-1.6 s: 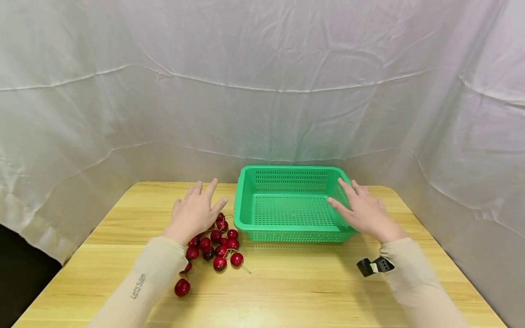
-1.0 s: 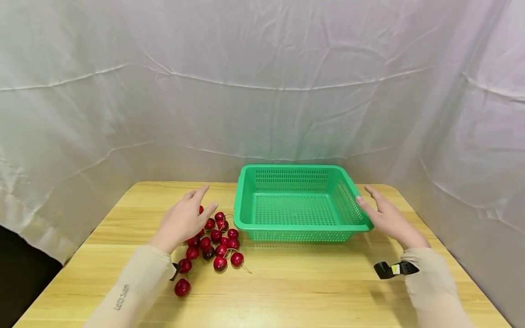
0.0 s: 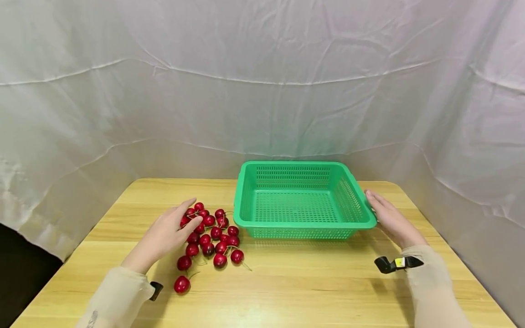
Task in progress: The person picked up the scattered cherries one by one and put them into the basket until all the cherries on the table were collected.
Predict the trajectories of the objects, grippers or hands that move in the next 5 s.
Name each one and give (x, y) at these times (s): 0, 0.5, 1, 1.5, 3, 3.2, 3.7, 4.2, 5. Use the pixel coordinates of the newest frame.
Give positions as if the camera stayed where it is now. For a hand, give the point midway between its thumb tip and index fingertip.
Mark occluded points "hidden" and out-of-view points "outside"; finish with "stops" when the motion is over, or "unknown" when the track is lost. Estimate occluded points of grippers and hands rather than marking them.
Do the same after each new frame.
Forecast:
red cherry with stem: (182, 284) (182, 284) (182, 284) (182, 284) (182, 284) (184, 286) (188, 287) (205, 281) (203, 288)
right hand: (368, 192) (364, 195) (359, 201) (359, 196) (354, 200) stops

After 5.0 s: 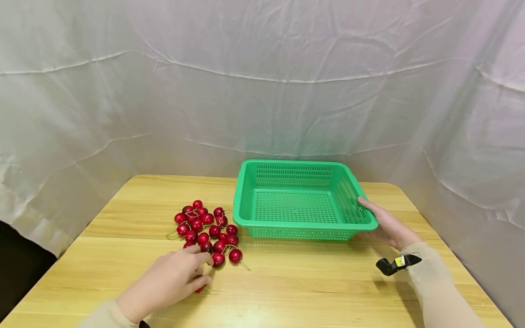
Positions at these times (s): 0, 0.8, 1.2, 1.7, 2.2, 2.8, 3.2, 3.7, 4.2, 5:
red cherry with stem: (200, 287) (202, 276) (202, 270) (195, 266) (194, 267) (199, 274) (203, 280) (208, 287) (217, 260) (245, 206)
left hand: (214, 276) (218, 311) (215, 318) (211, 309) (211, 305) (210, 306) (198, 288) (201, 275) (205, 252) (232, 200)

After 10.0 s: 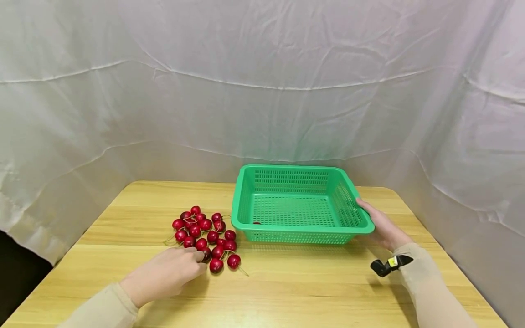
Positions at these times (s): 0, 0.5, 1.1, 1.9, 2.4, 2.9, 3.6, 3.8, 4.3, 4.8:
red cherry with stem: hidden hidden hidden (176, 279) (183, 260) (207, 226) (252, 206) (255, 209) (256, 212) (257, 214)
left hand: (196, 275) (196, 273) (194, 272) (186, 265) (190, 245) (209, 213) (254, 195) (258, 198) (261, 201) (261, 204)

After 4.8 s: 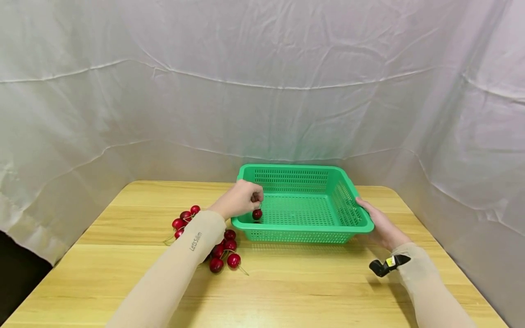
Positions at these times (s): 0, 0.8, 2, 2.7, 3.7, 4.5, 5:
red cherry with stem: (257, 214) (267, 220) stops
left hand: (261, 203) (264, 202) (223, 197) (192, 214) (188, 222) (190, 220) (190, 217)

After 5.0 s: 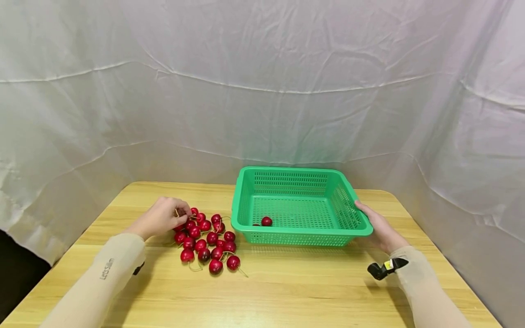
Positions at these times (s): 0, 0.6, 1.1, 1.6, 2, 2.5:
pair of red cherries: (197, 215) (198, 211) (203, 202) (214, 192) (226, 187) (242, 181)
left hand: (190, 217) (191, 208) (196, 196) (207, 184) (219, 178) (236, 172)

